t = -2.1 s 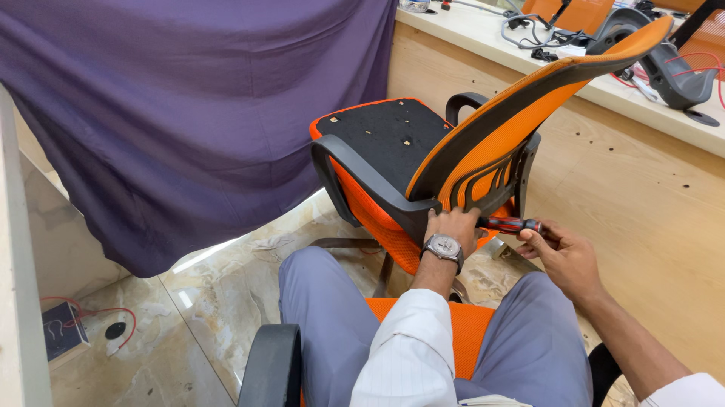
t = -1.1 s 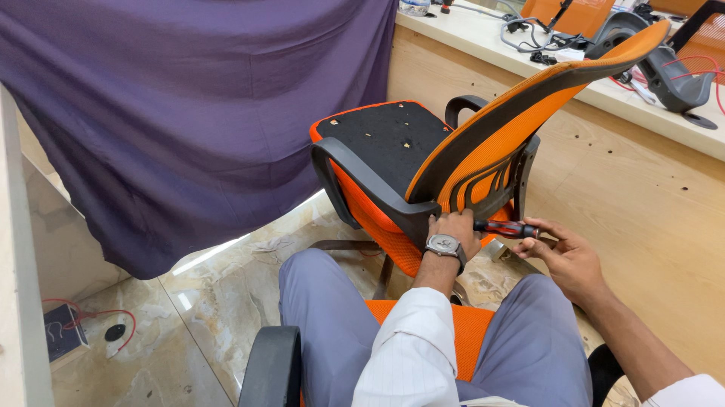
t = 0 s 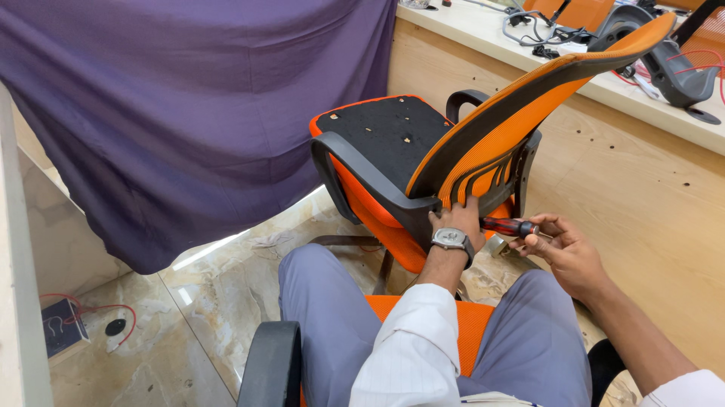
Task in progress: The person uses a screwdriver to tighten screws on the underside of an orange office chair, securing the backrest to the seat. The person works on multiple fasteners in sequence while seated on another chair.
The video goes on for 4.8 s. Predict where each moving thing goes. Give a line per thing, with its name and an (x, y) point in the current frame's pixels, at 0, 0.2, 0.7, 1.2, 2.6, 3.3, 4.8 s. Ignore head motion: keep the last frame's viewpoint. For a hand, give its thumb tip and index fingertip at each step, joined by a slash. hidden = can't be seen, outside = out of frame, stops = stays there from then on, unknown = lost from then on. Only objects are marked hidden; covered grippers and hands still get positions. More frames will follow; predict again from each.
left hand: (481, 233)/(470, 202) (480, 232)/(480, 212) (486, 232)/(483, 216) (480, 233)/(486, 221) (484, 227)/(481, 217) (486, 234)/(482, 224) (483, 233)/(479, 218)

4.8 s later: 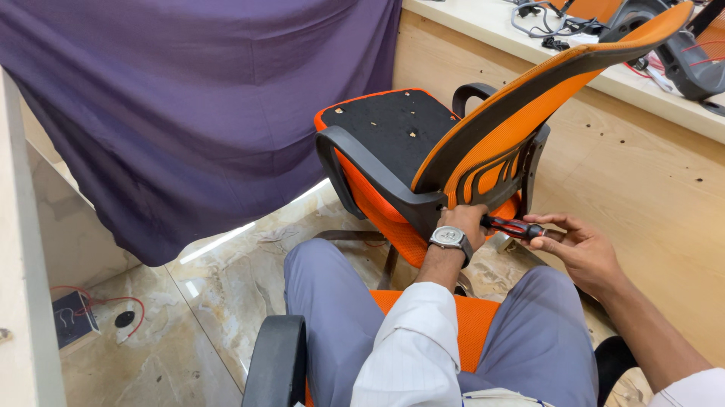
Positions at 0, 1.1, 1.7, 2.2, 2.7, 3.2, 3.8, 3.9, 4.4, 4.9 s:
right hand: (538, 242)/(534, 220) (539, 239)/(540, 215) (544, 238)/(538, 215) (546, 234)/(545, 212) (541, 237)/(534, 215) (540, 238)/(529, 216) (544, 235)/(542, 219) stops

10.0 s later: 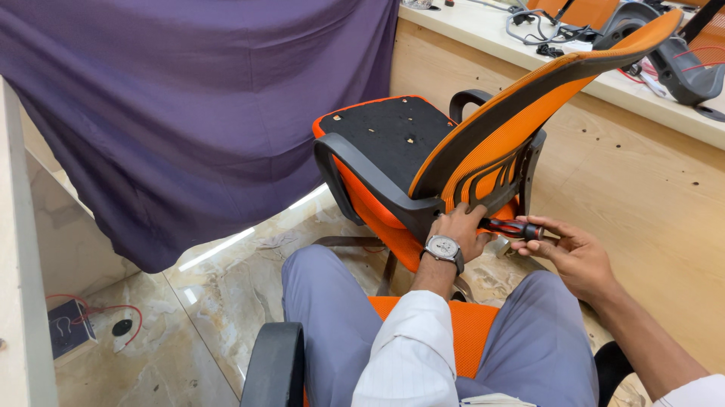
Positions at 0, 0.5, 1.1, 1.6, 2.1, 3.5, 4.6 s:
red and black screwdriver: (497, 226) (496, 224) (498, 225) (497, 217) (495, 228) (505, 233) (482, 245)
left hand: (486, 237)/(479, 214) (489, 234)/(482, 215) (493, 233)/(487, 213) (491, 222)/(480, 214) (493, 239)/(480, 214) (497, 241)/(488, 236) (451, 265)/(446, 245)
right hand: (533, 243)/(525, 219) (536, 240)/(526, 220) (535, 240)/(527, 221) (536, 234)/(526, 216) (525, 238)/(522, 226) (538, 238)/(532, 219) (513, 257)/(506, 240)

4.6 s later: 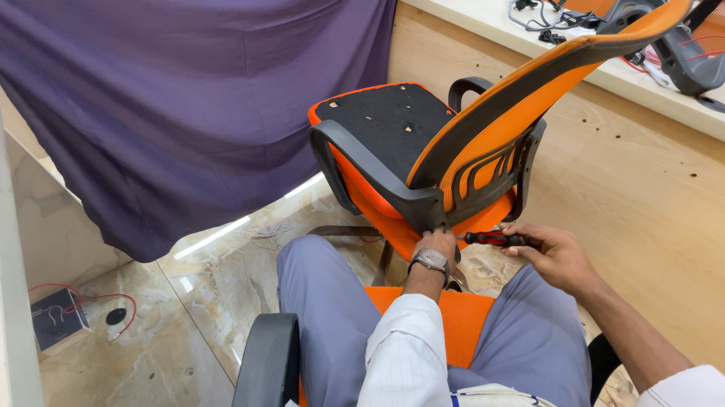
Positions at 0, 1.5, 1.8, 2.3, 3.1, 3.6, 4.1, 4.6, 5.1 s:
red and black screwdriver: (481, 237) (491, 229) (493, 228) (498, 228) (499, 233) (494, 239) (497, 240) (497, 231) (495, 232)
left hand: (450, 258)/(445, 237) (452, 260)/(447, 226) (455, 253)/(454, 224) (492, 234)/(487, 224) (493, 243)/(492, 229) (498, 248)/(492, 233) (491, 246)/(495, 230) (489, 241)/(492, 228) (495, 241)/(492, 226)
right hand: (513, 250)/(506, 233) (525, 244)/(518, 227) (525, 241)/(520, 222) (530, 238)/(517, 219) (522, 244)/(519, 223) (522, 253)/(511, 238) (515, 252)/(505, 235) (522, 243)/(510, 220) (520, 241)/(509, 222)

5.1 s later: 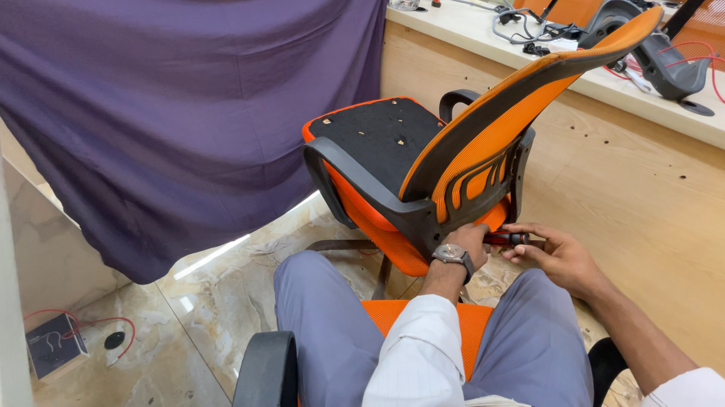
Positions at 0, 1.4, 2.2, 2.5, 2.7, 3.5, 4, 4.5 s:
red and black screwdriver: (492, 239) (531, 236) (489, 239) (488, 235) (507, 242) (509, 236) (498, 237) (492, 245)
orange mesh-back office chair: (445, 170) (449, 168) (443, 155) (440, 157) (434, 163) (412, 173) (412, 167) (401, 155)
left hand: (491, 247)/(488, 232) (443, 225)/(388, 193) (434, 199)/(391, 176) (427, 194)/(381, 173) (422, 199)/(378, 175) (351, 219)/(313, 222) (423, 225)/(376, 206) (394, 219)/(354, 190)
right hand: (516, 247)/(504, 228) (556, 188)/(537, 195) (470, 198)/(483, 191) (475, 195)/(482, 193) (503, 201)/(512, 205) (482, 201)/(492, 202) (470, 201)/(478, 211) (458, 207)/(479, 213)

